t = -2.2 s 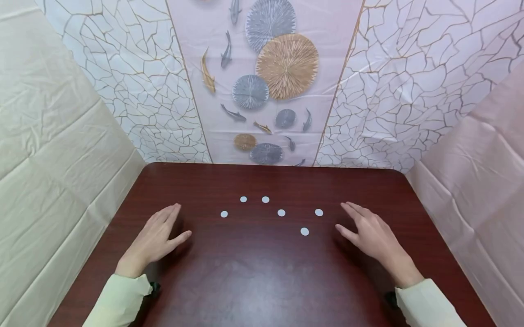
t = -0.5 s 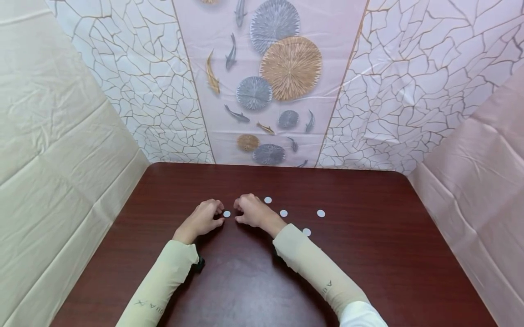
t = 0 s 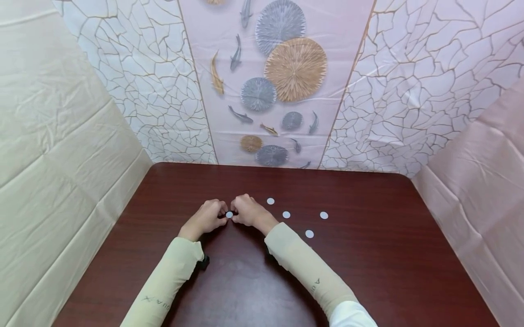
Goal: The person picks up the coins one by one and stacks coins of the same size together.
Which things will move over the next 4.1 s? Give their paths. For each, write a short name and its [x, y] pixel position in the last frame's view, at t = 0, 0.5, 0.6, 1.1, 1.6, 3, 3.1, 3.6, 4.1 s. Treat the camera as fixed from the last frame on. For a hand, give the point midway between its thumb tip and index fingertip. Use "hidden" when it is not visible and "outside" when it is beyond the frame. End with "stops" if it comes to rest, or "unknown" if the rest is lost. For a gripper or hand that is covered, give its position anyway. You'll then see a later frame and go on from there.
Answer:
small silver coin: [229, 214] [228, 215] [228, 215] [230, 220] [233, 229] [234, 233] stops
left hand: [233, 215] [233, 215] [233, 215] [234, 220] [237, 229] [237, 234] stops
right hand: [239, 216] [239, 217] [238, 217] [240, 222] [242, 230] [254, 201] stops

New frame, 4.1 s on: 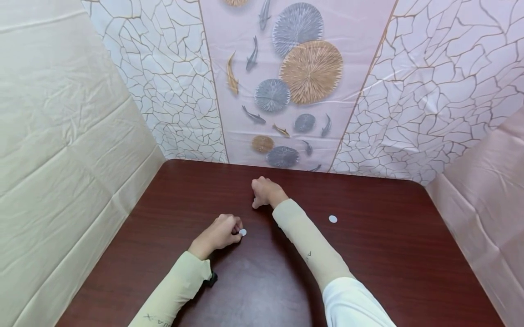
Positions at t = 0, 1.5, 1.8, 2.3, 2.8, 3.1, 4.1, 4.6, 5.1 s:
small silver coin: hidden [257, 212] [254, 219] [246, 229] stops
right hand: [260, 199] [264, 214] [259, 221] [252, 230] [251, 232] [250, 232] [251, 232] [252, 231] [266, 223]

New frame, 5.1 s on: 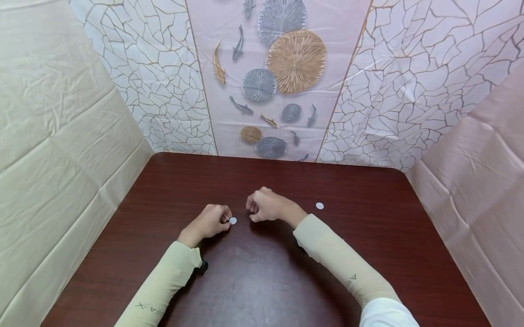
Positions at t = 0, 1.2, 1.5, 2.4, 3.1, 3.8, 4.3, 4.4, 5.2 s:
large silver coin: [305, 222] [305, 222] [305, 222] [308, 221] [327, 223] [337, 226] stops
left hand: [236, 221] [236, 221] [237, 221] [237, 221] [237, 222] [245, 214] [283, 204] [290, 203] [324, 205]
right hand: [255, 213] [309, 219] [309, 222] [315, 222] [333, 225] [343, 227] stops

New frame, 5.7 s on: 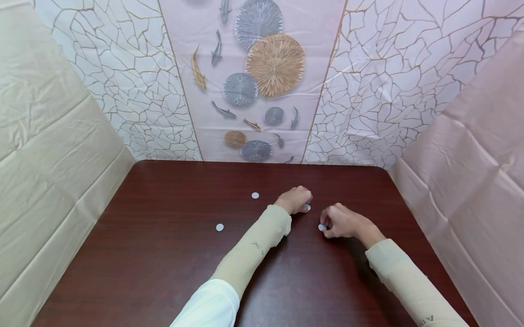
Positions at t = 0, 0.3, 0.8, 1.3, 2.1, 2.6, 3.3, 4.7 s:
large silver coin: [307, 207] [306, 209] [308, 211] [309, 213] [318, 223] [319, 225] stops
left hand: [311, 208] [312, 207] [312, 211] [313, 215] [323, 225] [324, 227] [324, 225] [322, 222]

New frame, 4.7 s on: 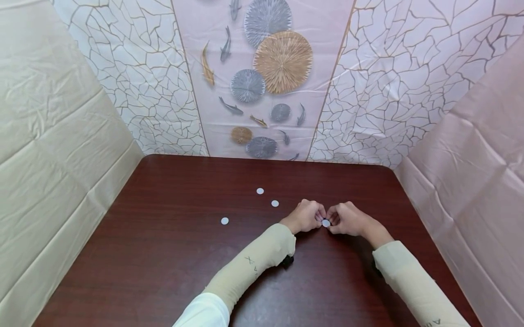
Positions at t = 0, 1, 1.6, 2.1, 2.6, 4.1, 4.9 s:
left hand: [327, 219] [327, 219] [327, 219] [328, 220] [328, 219] [304, 205] [280, 204]

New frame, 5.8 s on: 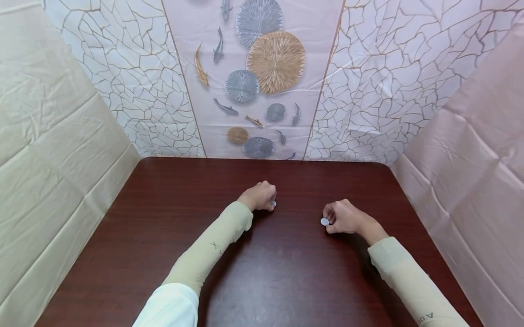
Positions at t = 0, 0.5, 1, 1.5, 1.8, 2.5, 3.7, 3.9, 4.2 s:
medium silver coin: [273, 203] [274, 204] [275, 205] [272, 207] [265, 213] [247, 232] [244, 237] stops
left hand: [277, 205] [278, 205] [278, 204] [274, 208] [268, 214] [250, 235] stops
right hand: [330, 223] [330, 222] [330, 222] [330, 222] [329, 221] [311, 204] [261, 191] stops

